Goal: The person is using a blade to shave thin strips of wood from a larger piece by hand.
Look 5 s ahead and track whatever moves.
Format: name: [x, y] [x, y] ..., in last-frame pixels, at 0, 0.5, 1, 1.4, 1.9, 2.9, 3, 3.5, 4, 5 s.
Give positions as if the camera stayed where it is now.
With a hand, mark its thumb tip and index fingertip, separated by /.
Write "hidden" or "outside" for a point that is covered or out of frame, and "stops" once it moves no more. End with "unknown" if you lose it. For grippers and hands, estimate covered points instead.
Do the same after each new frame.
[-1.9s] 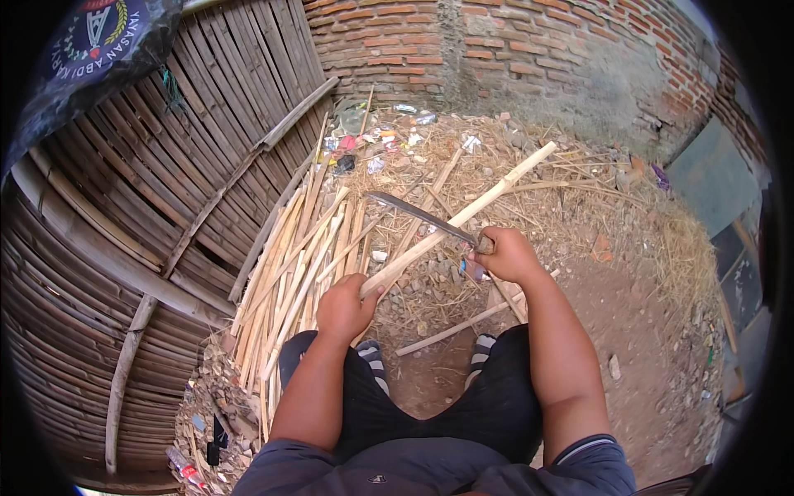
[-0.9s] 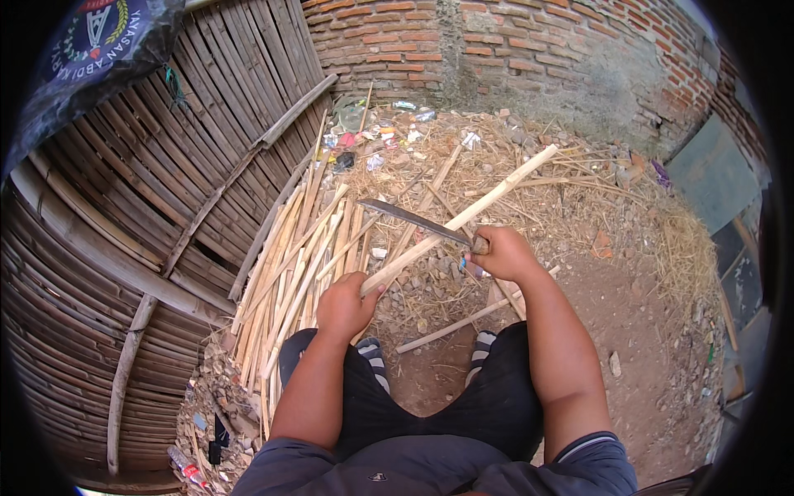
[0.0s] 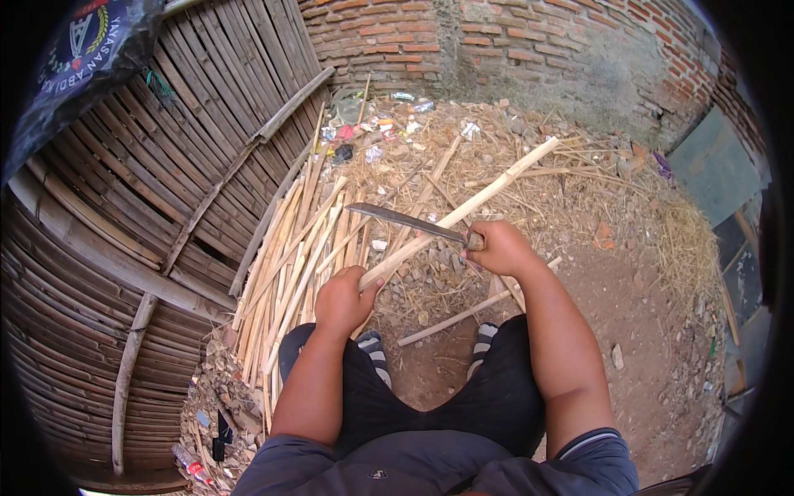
machete with wooden handle: [416, 223] [412, 231] [411, 233] [411, 235] [406, 244] [413, 243] [424, 224] [415, 224] [411, 223] [396, 248]
long pale bamboo strip: [459, 213] [462, 221] [464, 223] [464, 223] [467, 227] [468, 219] [469, 211] [468, 195] [467, 195] [466, 184]

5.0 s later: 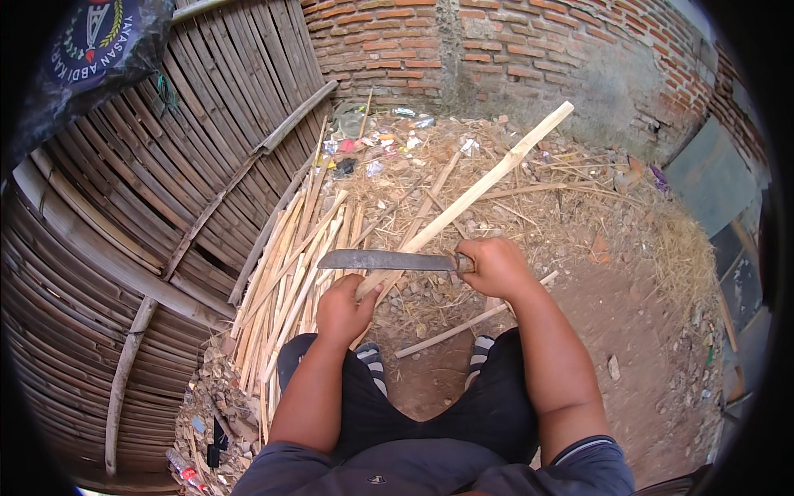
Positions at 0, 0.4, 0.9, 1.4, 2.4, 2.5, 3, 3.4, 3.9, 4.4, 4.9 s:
machete with wooden handle: [397, 260] [441, 203] [441, 199] [421, 226] [422, 219] [420, 222] [414, 236] [407, 249] stops
long pale bamboo strip: [465, 200] [465, 200] [467, 204] [467, 204] [465, 207] [465, 208] [468, 220] [471, 232] stops
right hand: [459, 272]/[466, 255] [476, 248]/[489, 233] [478, 247]/[489, 232] [468, 258]/[478, 246] [466, 257]/[479, 246] [466, 259]/[478, 247] [463, 269]/[472, 252] [459, 276]/[465, 257] [459, 281]/[465, 263] stops

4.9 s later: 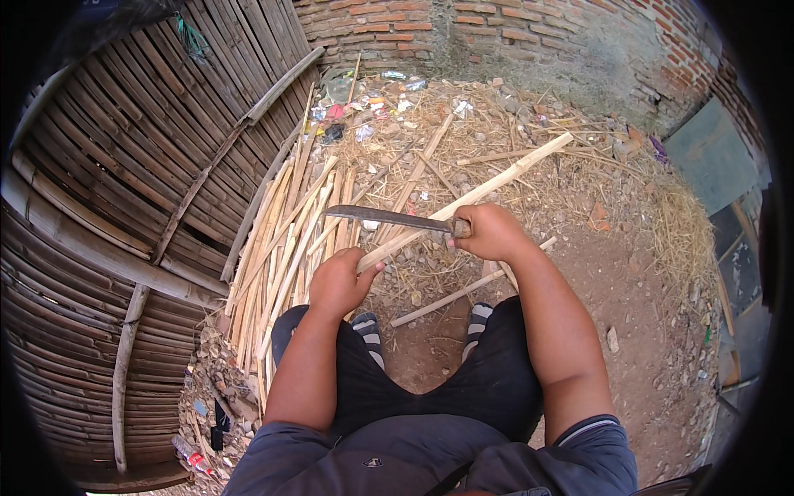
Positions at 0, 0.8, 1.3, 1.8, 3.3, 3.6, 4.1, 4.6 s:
machete with wooden handle: [398, 218] [401, 207] [406, 200] [407, 197] [403, 208] [403, 209] [401, 211] [398, 215]
long pale bamboo strip: [465, 201] [463, 193] [458, 186] [460, 184] [462, 201] [463, 201] [463, 211] [464, 203]

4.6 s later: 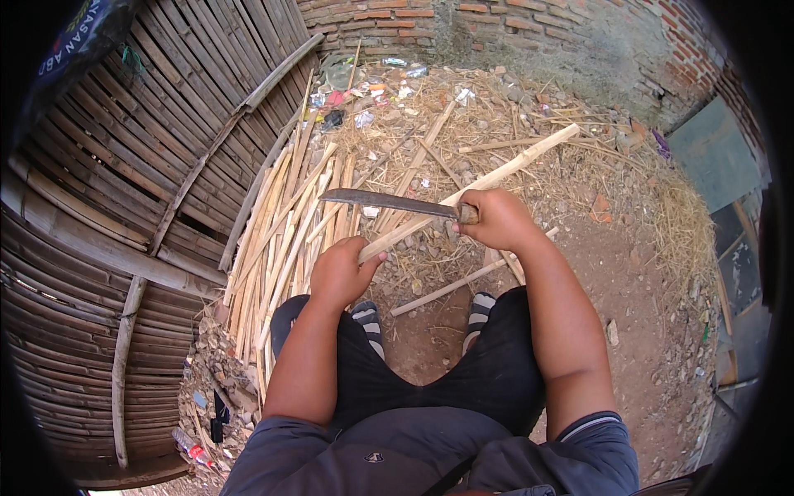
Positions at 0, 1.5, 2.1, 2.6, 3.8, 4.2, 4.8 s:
machete with wooden handle: [399, 203] [402, 202] [393, 218] [385, 235] [405, 197] [415, 185] [406, 200]
long pale bamboo strip: [468, 192] [468, 191] [466, 198] [464, 211] [469, 184] [462, 177] [462, 177]
right hand: [456, 230]/[465, 211] [459, 229]/[465, 210] [451, 239]/[457, 220] [443, 252]/[448, 233] [460, 229]/[467, 207] [465, 222]/[473, 202] [459, 229]/[466, 207]

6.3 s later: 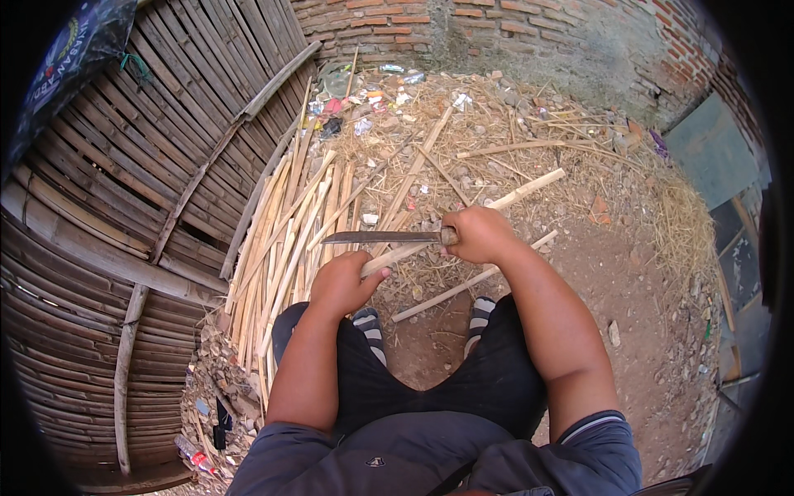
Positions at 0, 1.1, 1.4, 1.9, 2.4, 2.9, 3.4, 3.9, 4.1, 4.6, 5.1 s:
machete with wooden handle: [391, 237] [412, 196] [392, 215] [390, 212] [402, 196] [418, 176] [422, 173] [395, 210] [415, 183] [402, 203] [405, 195]
long pale bamboo strip: [463, 219] [455, 186] [453, 178] [457, 172] [461, 174] [456, 167] [453, 161] [457, 167] stops
left hand: [386, 273]/[368, 267] [380, 260]/[358, 262] [377, 256]/[356, 261] [374, 253]/[356, 254] stops
right hand: [446, 254]/[449, 234] [461, 228]/[470, 204] [453, 235]/[460, 212] [451, 232]/[462, 216] [463, 226]/[471, 212] [469, 219]/[477, 205] [468, 216]/[477, 202] [454, 233]/[463, 216] [464, 221]/[474, 203] [456, 232]/[465, 213] [458, 231]/[469, 211]

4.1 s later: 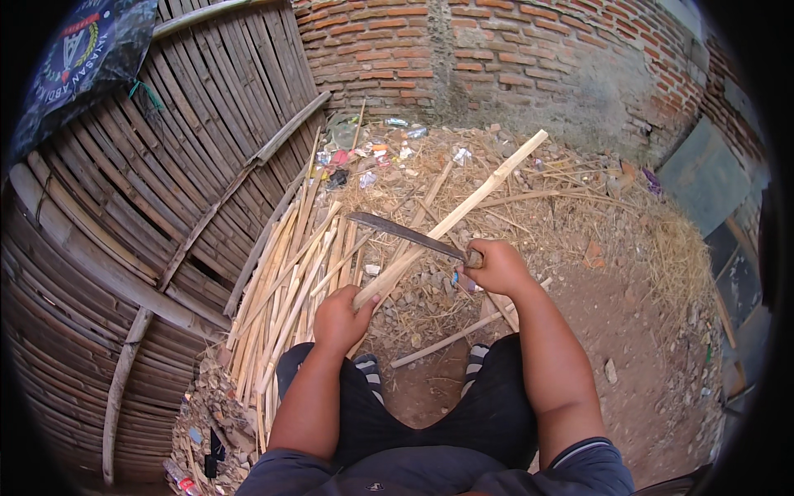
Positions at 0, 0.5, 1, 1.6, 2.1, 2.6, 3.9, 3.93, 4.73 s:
machete with wooden handle: [416, 237] [403, 256] [406, 248] [401, 259] [397, 269] [395, 271] [401, 259] [393, 266] [434, 210]
long pale bamboo strip: [452, 219] [454, 223] [450, 224] [454, 237] [459, 248] [459, 250] [458, 240] [459, 237] [458, 226]
right hand: [459, 272]/[469, 255] [452, 282]/[461, 264] [454, 281]/[464, 263] [453, 286]/[458, 268] [451, 290]/[454, 274] [451, 290]/[452, 275] [453, 284]/[463, 268] [451, 286]/[460, 270] [466, 259]/[478, 249]

